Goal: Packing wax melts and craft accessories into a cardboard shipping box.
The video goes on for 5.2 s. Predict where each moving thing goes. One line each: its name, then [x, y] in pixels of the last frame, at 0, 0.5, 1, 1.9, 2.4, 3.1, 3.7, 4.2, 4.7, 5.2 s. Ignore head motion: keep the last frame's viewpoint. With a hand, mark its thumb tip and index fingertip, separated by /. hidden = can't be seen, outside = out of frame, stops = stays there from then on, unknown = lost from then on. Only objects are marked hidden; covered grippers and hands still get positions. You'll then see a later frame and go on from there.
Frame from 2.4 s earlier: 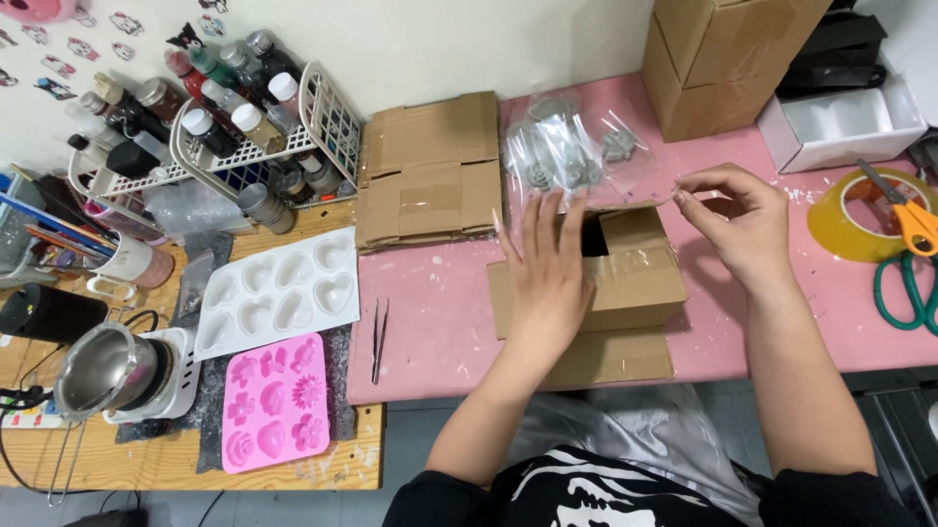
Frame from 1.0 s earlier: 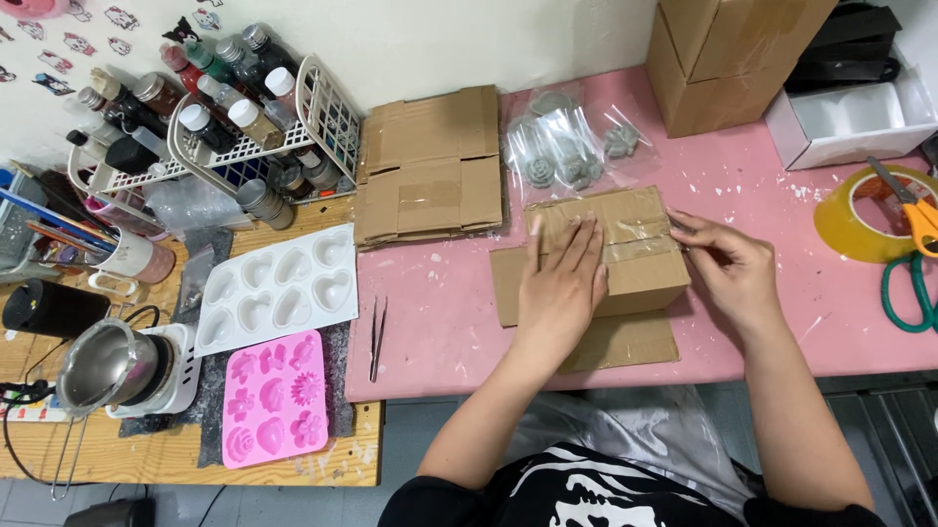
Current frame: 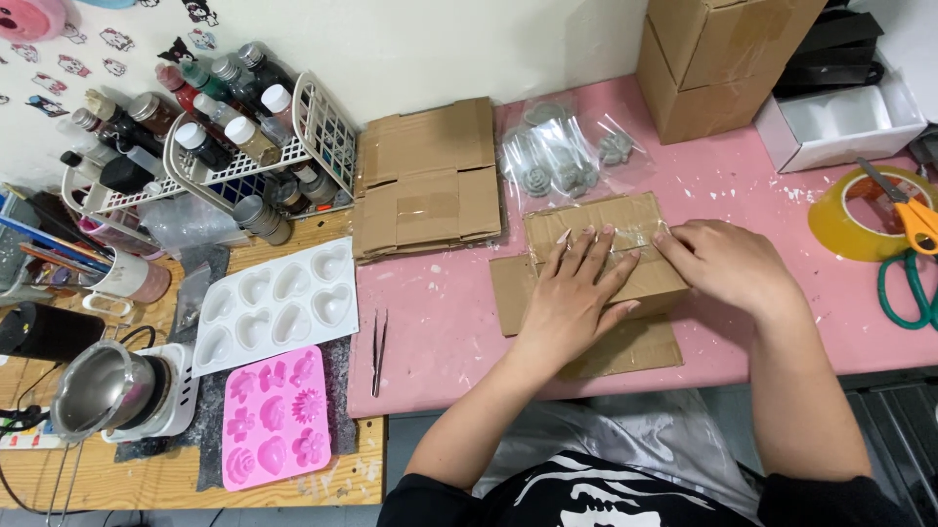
small cardboard shipping box: [604, 263] [605, 264] [603, 264] [595, 266] [595, 265] [592, 268] [592, 267] [622, 252] [646, 249] [628, 262]
strip of clear tape: [601, 239] [598, 242] [593, 242] [590, 244] [589, 245] [586, 247] [587, 244] [626, 282] hidden hidden
left hand: [636, 304]/[635, 250] [646, 304]/[631, 248] [665, 304]/[635, 250] [679, 303]/[643, 249] [675, 303]/[636, 248] [664, 317]/[643, 263] [684, 322]/[649, 259] [571, 286]/[492, 241] [560, 308]/[549, 266] [539, 331]/[551, 296]
right hand: [666, 237]/[677, 253] [655, 234]/[657, 260] [657, 236]/[642, 251] [651, 235]/[654, 256] [651, 226]/[639, 246] [648, 231]/[637, 255] [650, 229]/[635, 251] [699, 255]/[695, 271] [682, 316]/[740, 278] [705, 342]/[723, 302]

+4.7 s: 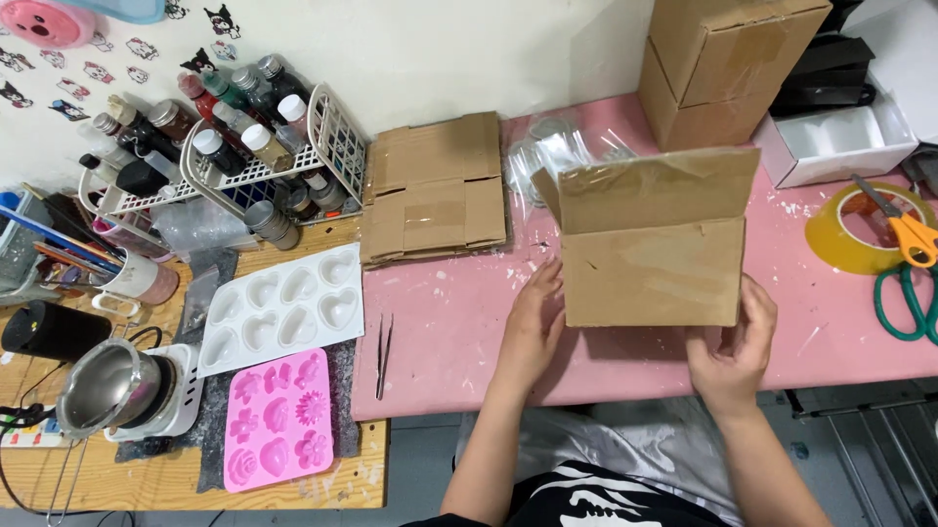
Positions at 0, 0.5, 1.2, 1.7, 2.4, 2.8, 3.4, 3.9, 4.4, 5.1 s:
small cardboard shipping box: [649, 256] [632, 270] [633, 274] [639, 276] [501, 290] [450, 268] stops
small black paper gift bag: [822, 89] [822, 89] [822, 89] [822, 89] [822, 89] [822, 89] [828, 74] [851, 87] [611, 199] [629, 234]
left hand: [564, 312]/[554, 271] [543, 334]/[555, 301] [617, 320]/[587, 288] [612, 353]/[607, 324] [473, 365]/[483, 348] [458, 345]/[450, 294] [659, 302]/[667, 269] [608, 239]/[618, 232] [586, 226]/[585, 209] [621, 264]/[614, 231]
right hand: [685, 323]/[741, 285] [707, 350]/[725, 311] [668, 253]/[697, 162] [714, 253]/[704, 197] [549, 223]/[546, 213] [754, 119]/[778, 99] [824, 98]/[848, 95] [901, 100]/[910, 92] [648, 248]/[641, 225] [647, 256]/[646, 237]

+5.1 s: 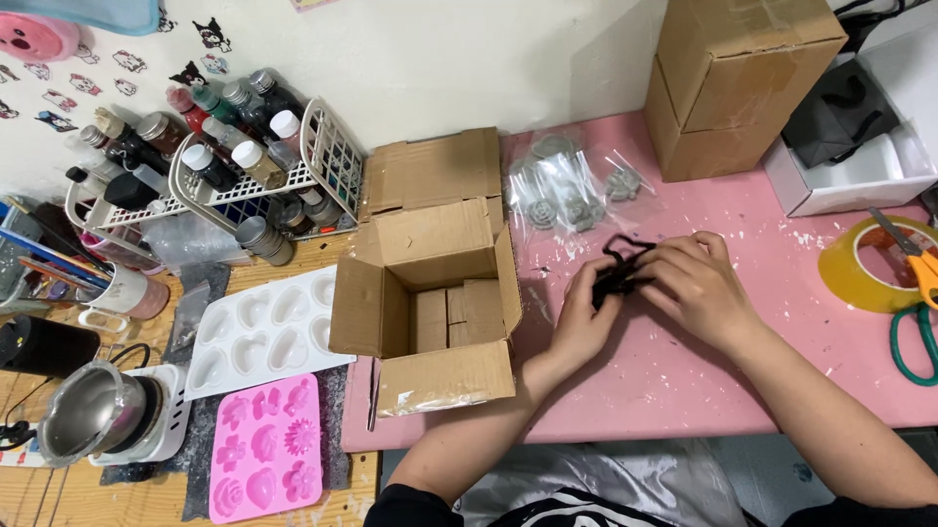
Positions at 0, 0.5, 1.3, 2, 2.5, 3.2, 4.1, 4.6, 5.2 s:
small black paper gift bag: [619, 275] [634, 285] [632, 286] [640, 276] [636, 285] [622, 276] [615, 263] [641, 277] [658, 273]
left hand: [615, 295]/[608, 261] [623, 316]/[613, 250] [638, 328]/[607, 241] [611, 291]/[609, 245] [635, 312]/[638, 279] [642, 313]/[628, 303] [633, 318]/[627, 293] [639, 324]/[632, 308] [628, 320]/[627, 302]
right hand: [641, 290]/[640, 271] [658, 301]/[652, 281] [664, 308]/[654, 293] [677, 299]/[660, 279] [661, 322]/[644, 308] [634, 277]/[637, 275] [644, 168]/[639, 165] [623, 196]/[652, 163] [631, 184]/[643, 164]

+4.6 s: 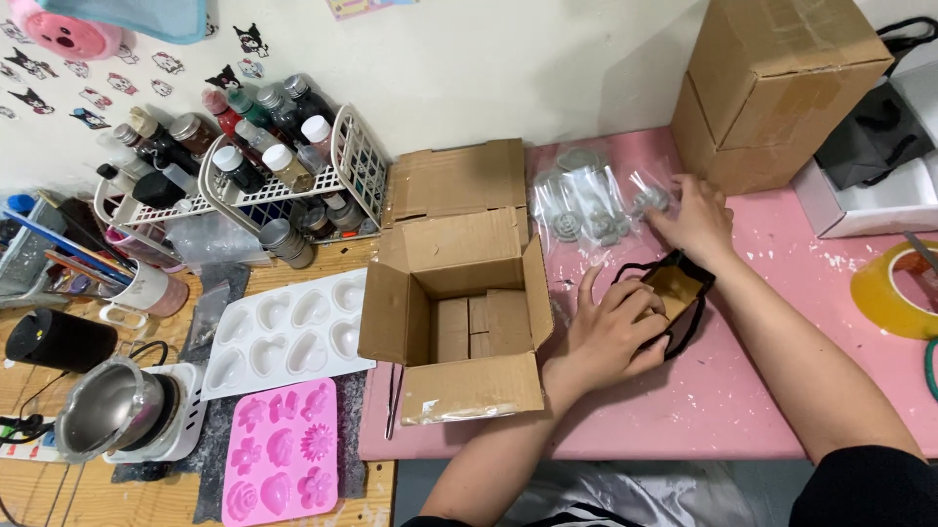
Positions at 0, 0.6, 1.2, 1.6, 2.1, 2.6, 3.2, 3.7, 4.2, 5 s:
small cardboard shipping box: [465, 310] [465, 310] [465, 310] [465, 310] [465, 310] [465, 310] [465, 310] [465, 310] [465, 310] [631, 369]
small black paper gift bag: [674, 296] [687, 294] [682, 287] [670, 283] [668, 290] [666, 286] [672, 291] [669, 294] [679, 274] [668, 331]
gray wax melt in clear packet: [649, 202] [642, 218] [671, 184] [685, 206] [669, 254] [654, 277] [654, 281] [659, 283] hidden hidden
left hand: [664, 343]/[658, 327] [652, 339]/[653, 320] [642, 327]/[643, 310] [640, 316]/[639, 299] [639, 321]/[642, 303] [638, 321]/[640, 304] [645, 318]/[643, 294] [655, 322]/[641, 280] [547, 385]/[499, 330] [786, 435]/[739, 415]
right hand: [647, 213]/[678, 181] [657, 201]/[669, 182] [679, 176]/[677, 160] [707, 203]/[706, 177] [685, 257]/[677, 227] [669, 289]/[649, 252] [666, 286]/[653, 266] [676, 305]/[655, 261] [700, 276]/[690, 237] [690, 311]/[675, 260]

